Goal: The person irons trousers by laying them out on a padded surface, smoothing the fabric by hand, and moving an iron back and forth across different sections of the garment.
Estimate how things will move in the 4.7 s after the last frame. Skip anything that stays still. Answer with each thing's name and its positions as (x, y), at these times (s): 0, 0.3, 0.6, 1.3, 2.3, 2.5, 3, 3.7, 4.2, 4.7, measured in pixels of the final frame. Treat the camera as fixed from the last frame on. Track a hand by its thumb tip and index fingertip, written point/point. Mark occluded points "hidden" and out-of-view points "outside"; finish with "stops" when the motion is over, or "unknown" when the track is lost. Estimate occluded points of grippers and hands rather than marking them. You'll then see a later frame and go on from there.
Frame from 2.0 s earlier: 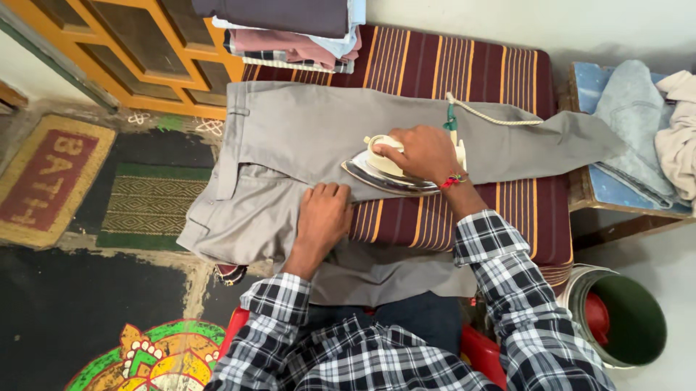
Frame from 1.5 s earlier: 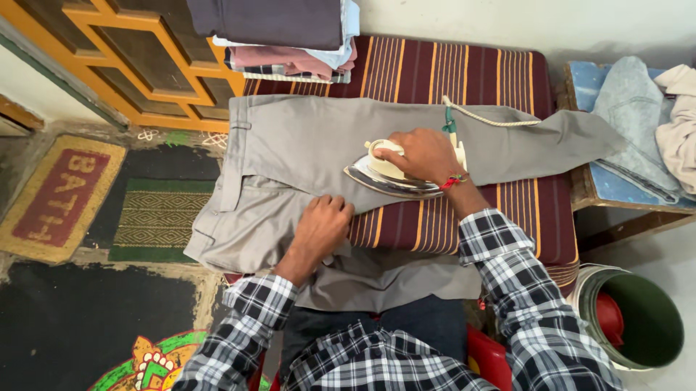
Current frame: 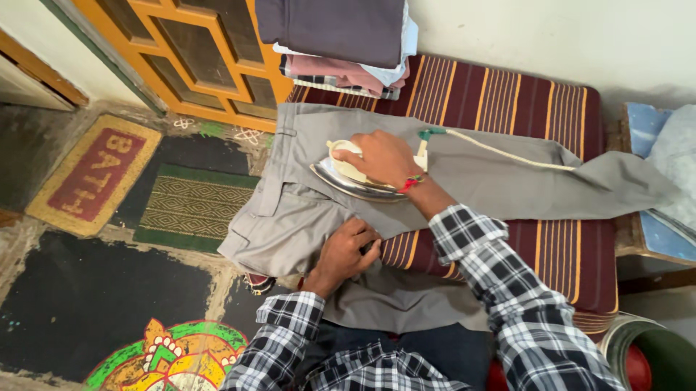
cream and chrome clothes iron: (365, 174) (415, 199) (451, 214) (450, 148) (542, 178) (557, 186) (541, 207) (467, 181) (505, 155) (561, 183)
right hand: (335, 155)/(354, 152) (395, 191)/(406, 182) (437, 216)/(437, 201) (430, 113)/(446, 125) (533, 139)/(544, 150) (547, 151)/(558, 161) (525, 185)/(532, 182) (449, 164)/(459, 156) (493, 122)/(505, 122) (554, 147)/(566, 153)

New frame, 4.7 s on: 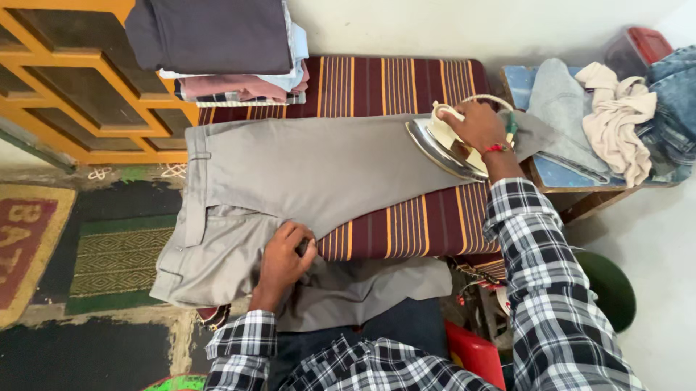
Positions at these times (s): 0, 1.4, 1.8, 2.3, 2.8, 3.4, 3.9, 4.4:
cream and chrome clothes iron: (455, 144) (456, 143) (465, 173) (430, 149) (407, 147) (405, 178) (366, 134) (377, 167)
right hand: (439, 114)/(453, 117) (435, 124)/(461, 125) (448, 166)/(463, 148) (413, 139)/(427, 125) (386, 138)/(406, 130) (384, 159)/(405, 159) (342, 100)/(366, 114) (351, 140)/(382, 152)

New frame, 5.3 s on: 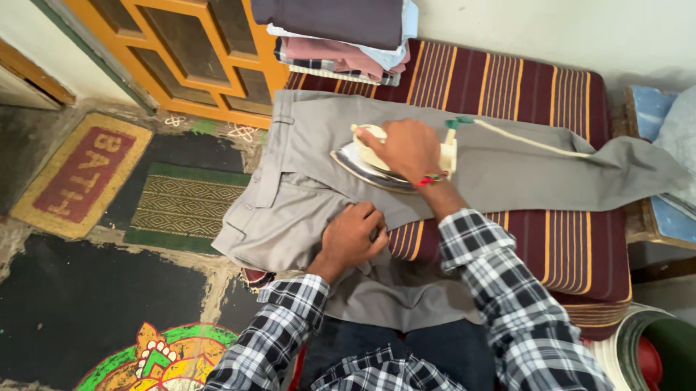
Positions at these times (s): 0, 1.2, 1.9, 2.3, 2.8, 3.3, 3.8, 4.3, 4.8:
cream and chrome clothes iron: (387, 163) (442, 133) (527, 179) (503, 197) (409, 186) (352, 158) (428, 202) (377, 172) (355, 131)
left hand: (384, 233)/(379, 227) (383, 229)/(377, 224) (384, 227)/(379, 221) (285, 161)/(273, 146) (275, 160)/(263, 154) (271, 164)/(259, 154) (271, 162)/(259, 156) (269, 163)/(258, 158) (276, 164)/(259, 159)
right hand: (357, 133)/(386, 141) (424, 90)/(448, 110) (517, 147)/(533, 155) (493, 175)/(506, 176) (383, 166)/(407, 166) (322, 130)/(353, 138) (411, 194)/(430, 186) (348, 151)/(375, 153) (323, 99)/(354, 106)

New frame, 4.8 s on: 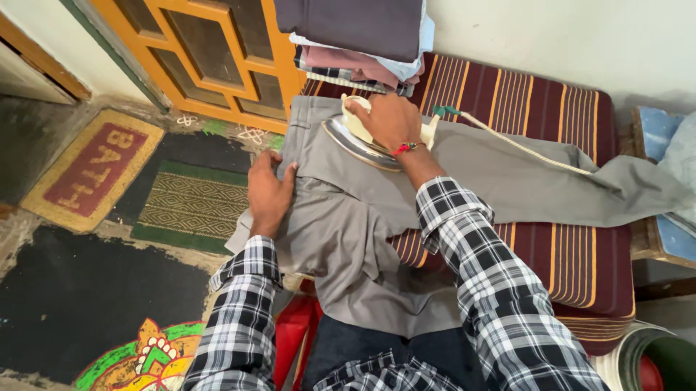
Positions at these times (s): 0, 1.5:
cream and chrome clothes iron: (374, 137) (548, 121)
right hand: (346, 104)/(374, 113) (543, 77)/(557, 100)

